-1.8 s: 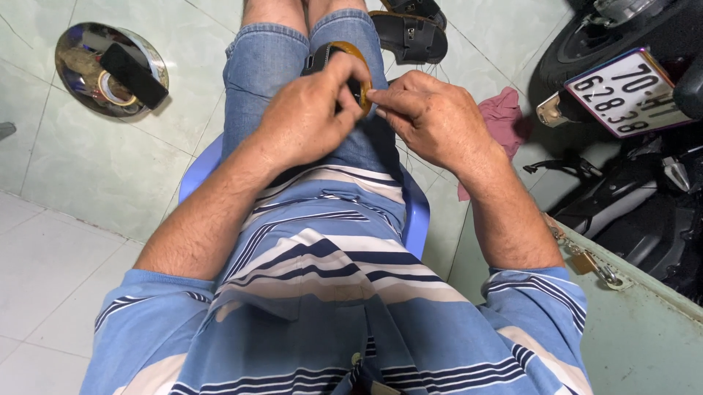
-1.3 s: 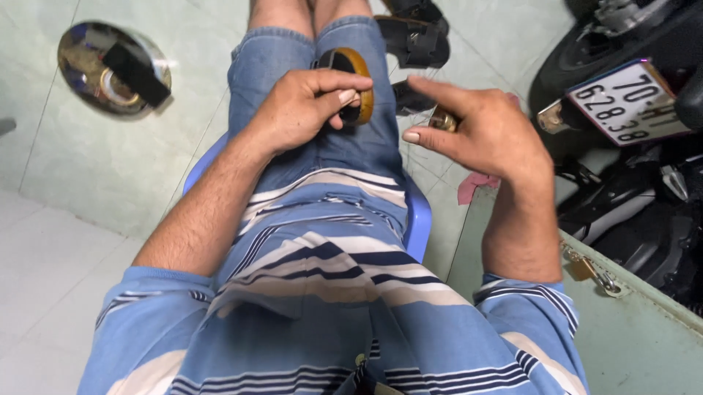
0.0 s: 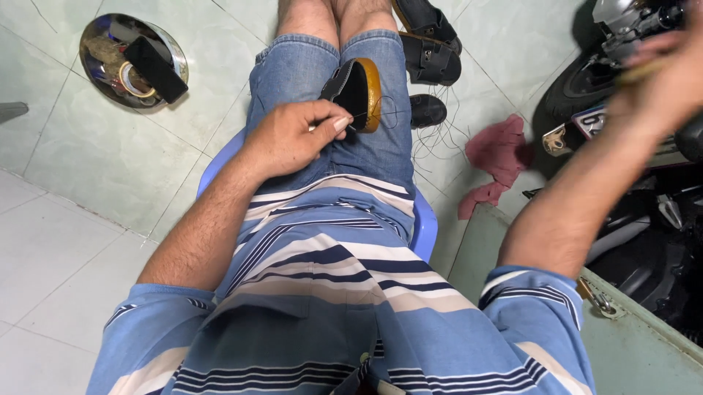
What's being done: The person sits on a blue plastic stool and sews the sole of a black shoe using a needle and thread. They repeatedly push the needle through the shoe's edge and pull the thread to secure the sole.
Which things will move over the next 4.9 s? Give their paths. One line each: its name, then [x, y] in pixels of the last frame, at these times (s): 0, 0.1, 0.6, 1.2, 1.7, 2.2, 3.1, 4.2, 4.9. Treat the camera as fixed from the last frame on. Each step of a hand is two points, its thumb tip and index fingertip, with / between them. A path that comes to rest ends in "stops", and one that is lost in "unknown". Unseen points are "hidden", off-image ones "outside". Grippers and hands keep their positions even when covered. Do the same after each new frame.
black sandal with tan sole: [356, 92] [358, 89] [364, 88] [368, 85] [373, 79] [375, 61] [368, 65] [373, 51] [378, 48]
wooden-handled sewing awl: [641, 72] [540, 75] [422, 99] [429, 112] [432, 121] [442, 106] [391, 110] [413, 103] [421, 103]
black sewing thread: [431, 134] [437, 130] [364, 117] [354, 97] [446, 92] [373, 82] [244, 69] stops
white wax lump: hidden hidden hidden hidden hidden hidden [313, 66] [357, 65] [370, 64]
left hand: [344, 121]/[351, 126] [338, 125]/[352, 126] [348, 140]/[355, 140] [365, 119]/[371, 98] [384, 135]/[383, 78] [386, 118]/[387, 67] [365, 125]/[370, 73] [402, 114]/[414, 76] [411, 117]/[424, 76]
right hand: [696, 14]/[670, 13] [505, 68]/[525, 26] [393, 100]/[396, 97] [392, 117]/[393, 112] [403, 120]/[406, 122] [411, 106]/[422, 112] [418, 127]/[395, 108] [431, 113]/[414, 98] [434, 112]/[424, 100]

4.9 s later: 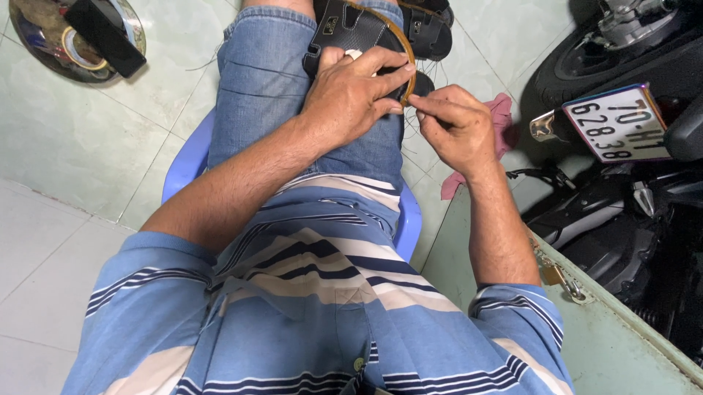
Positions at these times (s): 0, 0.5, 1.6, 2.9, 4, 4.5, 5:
black sandal with tan sole: [362, 35] [363, 40] [375, 43] [364, 59] [357, 55] [353, 58] [346, 59]
wooden-handled sewing awl: [409, 101] [407, 104] [423, 106] [397, 113] [391, 115] [435, 130] [431, 123]
black sewing thread: [204, 64] [204, 64] [204, 64] [251, 73] [259, 95] [231, 77] [389, 113]
white wax lump: [353, 54] [350, 57] [377, 59] [305, 74] hidden hidden [321, 125]
left hand: [398, 114]/[413, 71] [397, 116]/[412, 74] [413, 114]/[426, 76] [366, 139]/[366, 91] [362, 120]/[398, 98] [366, 103]/[397, 85] [343, 133]/[359, 73]
right hand: [423, 111]/[412, 99] [428, 118]/[411, 102] [430, 110]/[426, 102] [402, 121]/[399, 106] [398, 130]/[392, 112] [401, 130]/[402, 112] [414, 116]/[404, 126]

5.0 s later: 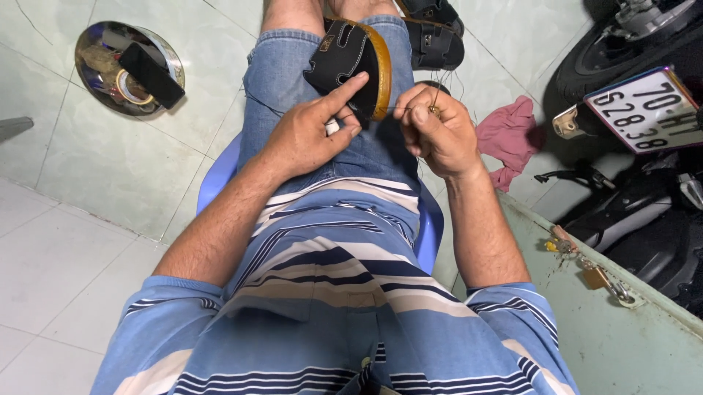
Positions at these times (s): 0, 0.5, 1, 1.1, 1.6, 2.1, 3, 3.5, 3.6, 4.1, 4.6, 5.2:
wooden-handled sewing awl: [434, 113] [431, 115] [429, 117] [414, 124] [426, 108] [427, 112] [380, 106] [382, 103] [382, 103] [388, 105] [400, 106] [398, 105]
black sewing thread: [393, 109] [426, 137] [446, 83] [394, 109] [422, 91] [391, 115] [274, 87] [274, 87] [274, 87] [274, 87] [274, 87] [368, 117]
white wax lump: [332, 126] hidden hidden hidden hidden hidden [312, 83] [341, 126] [343, 127] hidden hidden [301, 72]
left hand: [353, 132]/[364, 75] [356, 95]/[363, 88] [334, 125]/[347, 115] [334, 120]/[346, 114] [339, 144]/[361, 119] [365, 106]/[369, 85] [364, 121]/[365, 99] [370, 115]/[369, 106] [371, 115]/[370, 106] [377, 115]/[381, 110] [392, 114]/[395, 109] [354, 130]/[354, 127]
right hand: [416, 107]/[408, 119] [464, 76]/[472, 81] [422, 119]/[425, 78] [391, 127]/[389, 108] [395, 112]/[393, 105] [396, 116]/[401, 120] [400, 119]/[385, 106] [409, 114]/[389, 104] [409, 114]/[388, 103] [415, 119]/[395, 107] [420, 112]/[407, 105] [415, 115]/[404, 104]

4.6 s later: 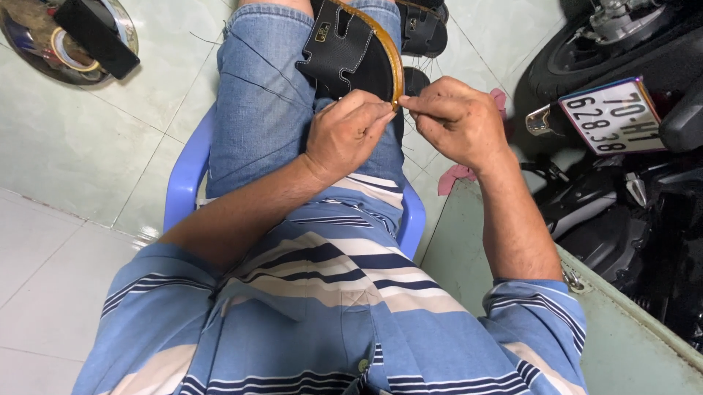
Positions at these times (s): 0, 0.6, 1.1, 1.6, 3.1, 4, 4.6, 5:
black sandal with tan sole: [351, 53] [365, 56] [369, 50] [357, 47] [345, 55] [342, 59] [347, 56] [352, 58]
wooden-handled sewing awl: [399, 103] [397, 103] [395, 105] [434, 104] [428, 109] [619, 96] [421, 109] [422, 118]
black sewing thread: [257, 68] [364, 113] [257, 81] [417, 105] [365, 102] [437, 119] [423, 95] [418, 103]
white wax lump: hidden [297, 60] hidden hidden [325, 123] [340, 136] [357, 150] [348, 136]
left hand: [391, 112]/[394, 107] [352, 128]/[351, 125] [373, 102]/[377, 79] [382, 98]/[405, 80] [348, 129]/[361, 90] [345, 118]/[354, 110] [333, 183]/[350, 193] [363, 111]/[370, 94]
right hand: [419, 111]/[406, 104] [415, 115]/[404, 102] [407, 118]/[399, 103] [457, 131]/[444, 100] [403, 108]/[396, 111] [680, 34]/[663, 25] [390, 106]/[389, 104] [392, 118]/[390, 113]

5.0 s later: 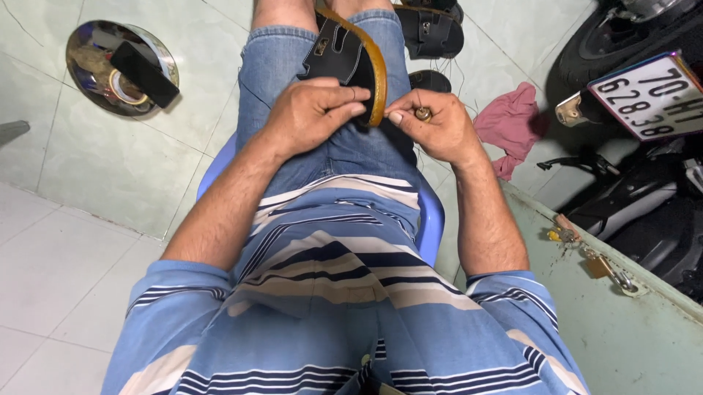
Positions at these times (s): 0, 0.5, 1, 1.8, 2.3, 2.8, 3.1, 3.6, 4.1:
black sandal with tan sole: [347, 61] [342, 55] [347, 57] outside outside outside [346, 59] [335, 60] [339, 60]
wooden-handled sewing awl: [423, 113] [432, 112] [387, 37] [373, 79] [368, 81] [423, 55] [396, 75] [388, 92] [380, 109]
black sewing thread: [417, 99] [390, 115] [351, 79] [284, 17] [280, 44] [275, 71] [274, 94] [259, 88] [259, 88]
white wax lump: [331, 130] [324, 118] [319, 107] [139, 45] [234, 63] [313, 78] [323, 96] [337, 120] hidden
left hand: [361, 110]/[366, 94] [374, 131]/[381, 91] [376, 161]/[379, 156] [232, 62]/[217, 17] [332, 20]/outside [385, 119]/[380, 50] [370, 148]/[376, 106] [364, 123]/[359, 112] [367, 115]/[369, 108]
right hand: [394, 115]/[391, 111] [395, 117]/[406, 122] [373, 50]/[372, 15] [393, 16]/outside [389, 26]/outside [386, 49]/[394, 39] [357, 83]/[368, 61] [394, 53]/[391, 12] [398, 115]/[388, 108]

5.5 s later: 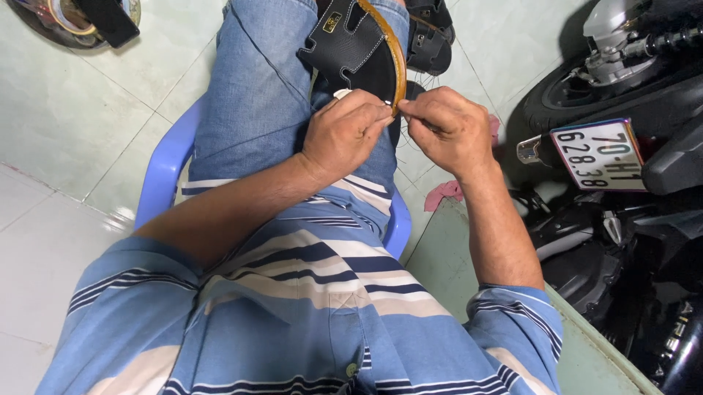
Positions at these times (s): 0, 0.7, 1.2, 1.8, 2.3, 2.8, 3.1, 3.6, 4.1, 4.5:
black sandal with tan sole: [356, 48] [359, 51] [350, 47] [346, 55] [340, 50] [339, 59] [339, 59] [339, 59] [352, 53] [346, 60]
wooden-handled sewing awl: [395, 106] [386, 111] [421, 117] [441, 126] [372, 134] [598, 125] [401, 139] [431, 122] [423, 133] hidden
black sewing thread: [259, 48] [274, 45] [405, 115] [392, 116] [339, 119] [423, 136] [346, 121] [388, 121] [422, 120] [429, 144]
white wax lump: [343, 94] hidden hidden [318, 125] hidden hidden hidden [333, 159] hidden hidden
left hand: [386, 117]/[390, 115] [361, 105]/[369, 86] [374, 102]/[400, 84] [344, 131]/[365, 84] [344, 130]/[347, 72] [322, 127]/[331, 115] [319, 126]/[329, 127] [316, 179]/[327, 194] [346, 112]/[360, 105] [280, 65]/[298, 25]
right hand: [409, 111]/[401, 107] [397, 127]/[391, 110] [444, 147]/[431, 116] [412, 111]/[412, 109] [335, 126]/[342, 116] [663, 79]/[662, 56] [369, 140]/[369, 119] [398, 121]/[396, 101] [391, 134]/[384, 127] [454, 103]/[431, 69]

